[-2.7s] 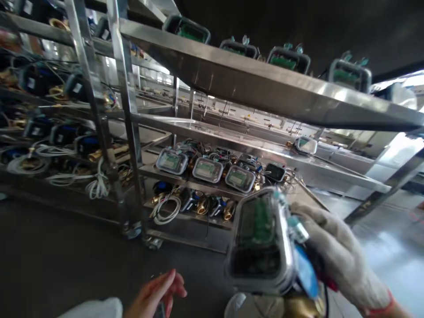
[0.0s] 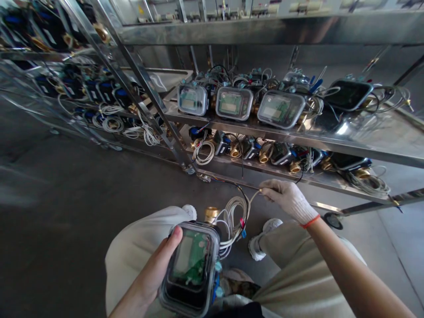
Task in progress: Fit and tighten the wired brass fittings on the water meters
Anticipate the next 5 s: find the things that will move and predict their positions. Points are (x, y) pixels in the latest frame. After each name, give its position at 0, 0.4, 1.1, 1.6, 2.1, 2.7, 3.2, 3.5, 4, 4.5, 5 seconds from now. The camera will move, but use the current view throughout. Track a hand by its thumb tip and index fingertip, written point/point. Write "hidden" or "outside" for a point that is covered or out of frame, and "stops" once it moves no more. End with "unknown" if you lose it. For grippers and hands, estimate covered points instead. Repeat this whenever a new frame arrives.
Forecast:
water meter with clear lid and wired brass fitting: (192, 267) (176, 263) (169, 256) (221, 288) (220, 286) (215, 292) (213, 294) (211, 293) (213, 292) (214, 292) (217, 289)
left hand: (184, 227)/(197, 231) (164, 233)/(177, 229) (151, 230)/(163, 225) (224, 248)/(230, 233) (227, 246)/(229, 250) (225, 247)/(227, 255) (225, 250)/(227, 258) (224, 248)/(226, 256) (226, 249)/(226, 258) (227, 253)/(228, 259) (226, 249)/(228, 259)
right hand: (264, 192)/(260, 189) (273, 217)/(268, 214) (287, 213)/(284, 213) (248, 210)/(243, 208) (239, 225)/(237, 223) (241, 233)/(236, 225) (240, 236)/(251, 236) (242, 237)/(251, 237) (247, 238)/(253, 240) (248, 239)/(256, 242) (244, 235)/(242, 234)

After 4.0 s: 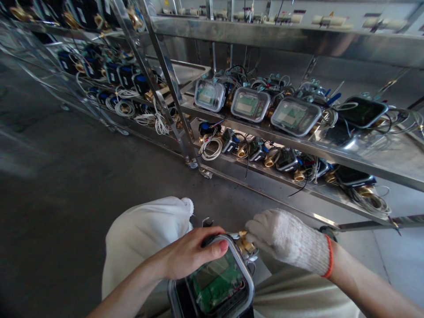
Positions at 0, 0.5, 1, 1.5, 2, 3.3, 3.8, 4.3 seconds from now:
water meter with clear lid and wired brass fitting: (215, 281) (215, 281) (218, 279) (215, 274) (184, 241) (193, 229) (195, 211) (194, 230)
steel open-end wrench: (208, 222) (209, 224) (209, 222) (195, 223) (182, 285) (197, 275) (193, 275) (189, 276)
left hand: (231, 242)/(227, 252) (232, 245)/(229, 253) (231, 242)/(230, 253) (216, 232)/(223, 230) (178, 210)/(195, 215) (178, 204)/(201, 203) (172, 198)/(179, 200) (175, 202)/(202, 208)
right hand: (249, 236)/(254, 239) (251, 237)/(257, 241) (249, 231)/(246, 231) (251, 207)/(244, 210) (300, 195)/(296, 195) (223, 248)/(228, 244) unknown

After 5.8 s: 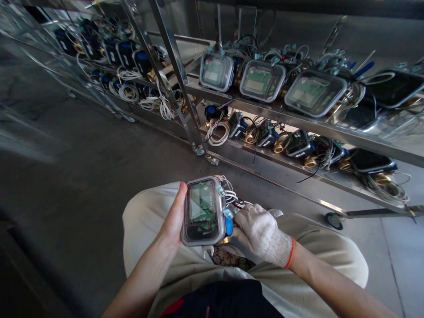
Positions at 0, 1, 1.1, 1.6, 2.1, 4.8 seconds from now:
left hand: (189, 186)/(211, 187) (191, 185)/(212, 186) (191, 185)/(212, 186) (193, 186)/(213, 187) (194, 186)/(215, 188) (187, 192)/(202, 185)
right hand: (230, 230)/(238, 226) (234, 234)/(240, 230) (234, 235)/(239, 231) (233, 237)/(238, 230) (233, 237)/(237, 232) (233, 232)/(237, 244)

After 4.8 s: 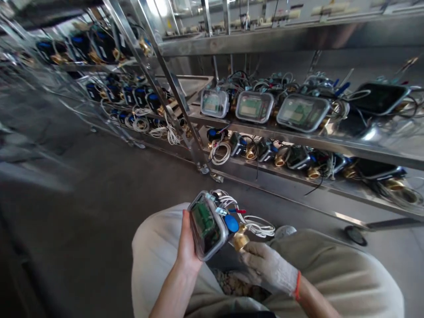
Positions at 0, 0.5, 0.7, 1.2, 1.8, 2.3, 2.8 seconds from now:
water meter with clear lid and wired brass fitting: (212, 225) (210, 229) (214, 237) (216, 223) (205, 223) (211, 235) (213, 226)
steel open-end wrench: hidden (257, 251) (258, 262) (256, 242) (251, 246) (251, 257) (251, 250)
left hand: (194, 213)/(208, 205) (197, 211)/(209, 207) (206, 209)/(219, 205) (189, 212)/(209, 207) (188, 211)/(201, 206) (199, 210)/(212, 209) (184, 215)/(201, 207)
right hand: (242, 254)/(247, 267) (275, 255)/(282, 270) (273, 265)/(281, 271) (257, 244)/(259, 262) (262, 252)/(271, 266) (259, 259)/(268, 264) (250, 252)/(252, 269)

